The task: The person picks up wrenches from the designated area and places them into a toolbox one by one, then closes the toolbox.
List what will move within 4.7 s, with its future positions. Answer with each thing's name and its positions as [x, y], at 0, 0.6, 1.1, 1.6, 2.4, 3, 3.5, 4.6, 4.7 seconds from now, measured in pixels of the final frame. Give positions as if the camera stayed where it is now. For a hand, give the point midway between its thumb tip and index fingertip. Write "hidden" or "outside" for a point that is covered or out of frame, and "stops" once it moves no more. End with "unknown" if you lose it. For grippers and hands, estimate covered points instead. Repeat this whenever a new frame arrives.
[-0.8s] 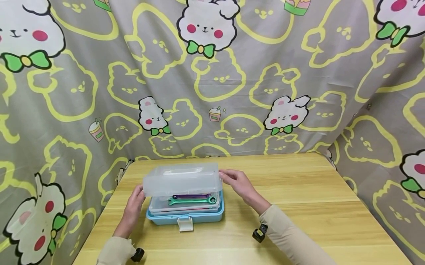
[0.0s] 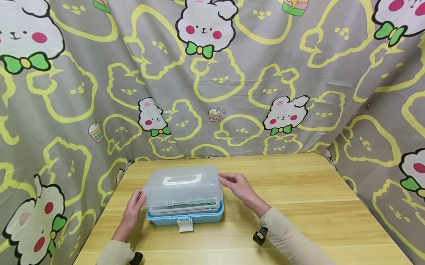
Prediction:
right hand: [219, 178] [219, 182] [219, 184] [219, 185] [219, 186] [218, 182] [218, 180] [214, 173] [211, 172]

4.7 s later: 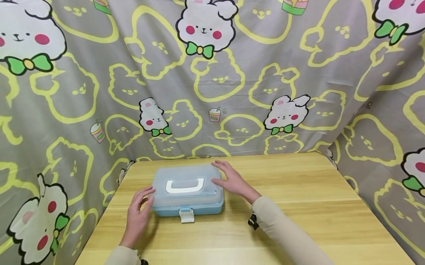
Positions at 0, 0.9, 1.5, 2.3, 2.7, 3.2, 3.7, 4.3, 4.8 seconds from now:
left hand: [153, 195] [175, 206] [177, 206] [182, 207] [181, 207] [183, 209] [185, 208] stops

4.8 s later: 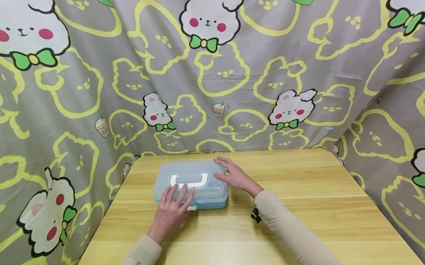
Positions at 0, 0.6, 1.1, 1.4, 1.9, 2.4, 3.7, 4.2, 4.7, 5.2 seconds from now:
left hand: [191, 201] [190, 200] [187, 205] [186, 206] [184, 206] [184, 209] [185, 196] stops

